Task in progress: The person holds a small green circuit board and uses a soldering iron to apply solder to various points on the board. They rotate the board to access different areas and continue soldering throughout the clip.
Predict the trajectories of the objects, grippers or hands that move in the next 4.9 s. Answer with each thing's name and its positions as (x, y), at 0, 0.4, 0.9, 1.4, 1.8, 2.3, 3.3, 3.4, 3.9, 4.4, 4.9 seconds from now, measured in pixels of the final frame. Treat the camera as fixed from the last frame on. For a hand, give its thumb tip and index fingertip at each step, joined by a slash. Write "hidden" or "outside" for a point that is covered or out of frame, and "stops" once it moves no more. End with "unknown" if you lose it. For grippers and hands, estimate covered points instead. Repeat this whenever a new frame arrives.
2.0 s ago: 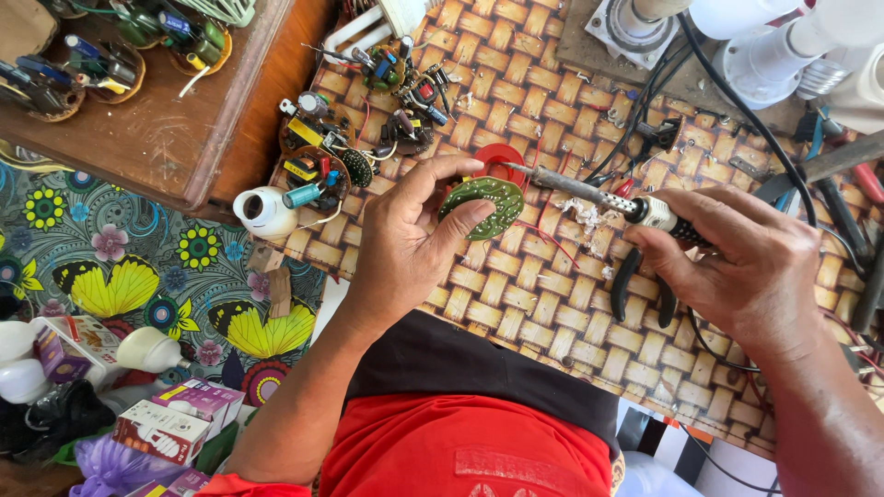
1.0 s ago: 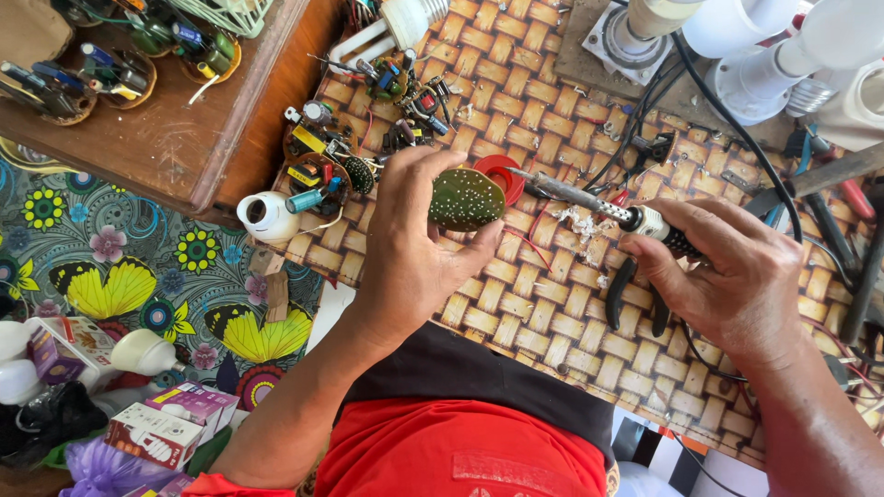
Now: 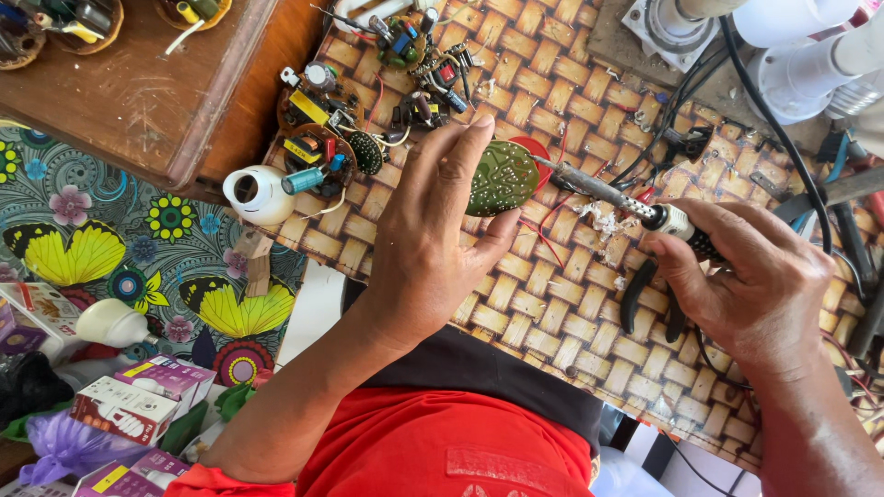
soldering iron: (663, 218) (662, 216) (662, 217) (683, 219) (722, 217) (715, 217) (673, 217) (673, 218) (667, 216) stops
left hand: (512, 197)/(483, 125) (517, 198)/(488, 128) (522, 197)/(488, 129) (513, 198)/(487, 132) (518, 229)/(488, 134) (503, 251)/(477, 152) (508, 202)/(497, 133) (504, 198)/(496, 130) (504, 198)/(501, 130) (505, 199)/(507, 137) (508, 200)/(509, 140)
right hand: (652, 236)/(683, 205) (651, 235)/(681, 206) (650, 232)/(680, 207) (673, 237)/(693, 211) (716, 233)/(720, 198) (710, 233)/(729, 202) (664, 231)/(684, 202) (664, 230)/(681, 203) (658, 229)/(679, 204) (653, 230)/(682, 204) (650, 231)/(677, 203)

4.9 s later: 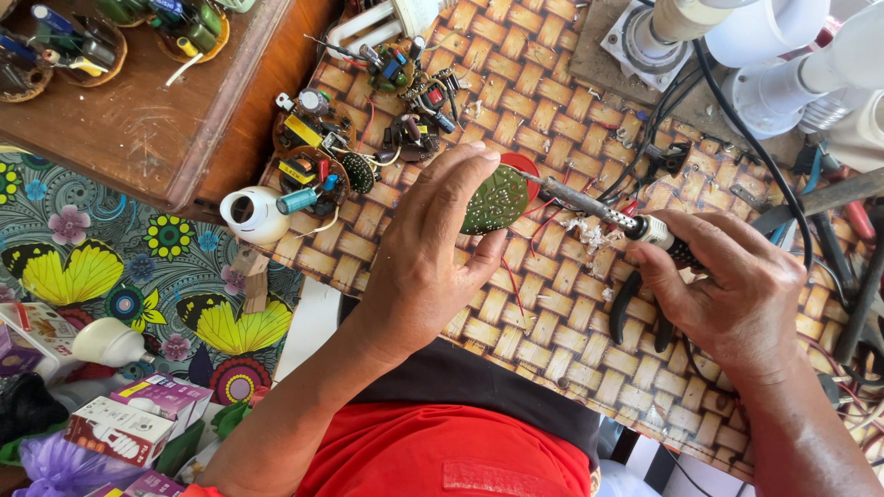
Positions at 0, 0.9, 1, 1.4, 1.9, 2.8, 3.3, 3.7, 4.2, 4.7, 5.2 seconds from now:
soldering iron: (646, 229) (646, 231) (646, 231) (645, 229) (645, 231) (645, 231) (644, 230) (644, 229) (652, 232) (678, 226) (702, 229)
left hand: (495, 217)/(493, 161) (498, 220)/(491, 160) (496, 219)/(493, 160) (496, 220)/(493, 160) (495, 219)/(494, 163) (491, 220)/(496, 164) (491, 219)/(497, 163) (493, 218)/(496, 160) (495, 220)/(495, 161) (501, 217)/(485, 158) (514, 247)/(482, 204)
right hand: (634, 244)/(659, 217) (634, 245)/(658, 218) (634, 245)/(659, 219) (634, 245)/(659, 219) (635, 249)/(659, 220) (633, 248)/(661, 220) (633, 249)/(661, 219) (634, 248)/(661, 219) (642, 248)/(671, 219) (664, 239)/(695, 213) (691, 241)/(710, 210)

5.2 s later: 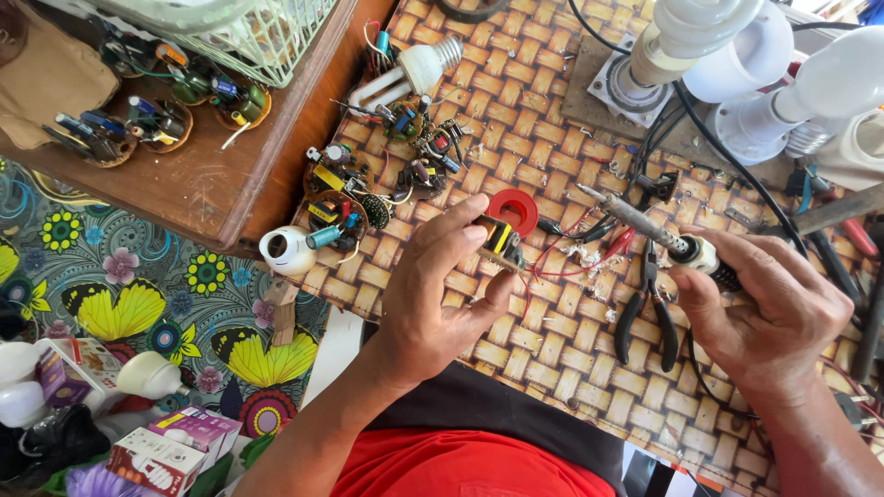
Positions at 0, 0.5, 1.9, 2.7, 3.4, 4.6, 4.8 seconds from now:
round green circuit board: (499, 243) (492, 277) (499, 232) (507, 234) stops
soldering iron: (691, 251) (692, 252) (632, 259) (635, 261) (629, 261) stops
left hand: (512, 272)/(478, 235) (510, 301)/(465, 276) (514, 257)/(485, 199) (523, 268)/(490, 200) stops
right hand: (680, 262)/(697, 233) (683, 266)/(701, 235) (625, 272)/(639, 245) (627, 274)/(647, 248) (619, 275)/(637, 248) (618, 282)/(643, 257) (620, 280)/(645, 257)

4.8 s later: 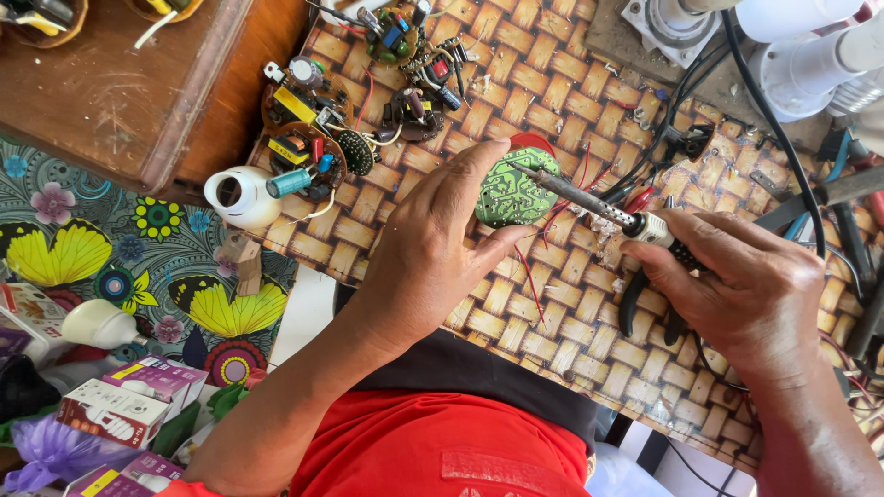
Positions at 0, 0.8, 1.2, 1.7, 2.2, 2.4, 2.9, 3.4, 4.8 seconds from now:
right hand: (633, 245)/(665, 220) (632, 242)/(664, 217) (634, 244)/(664, 217) (649, 241)/(682, 216) (638, 248)/(670, 225) (635, 248)/(667, 226) (635, 249)/(666, 232) (637, 250)/(668, 233) (638, 245)/(674, 227)

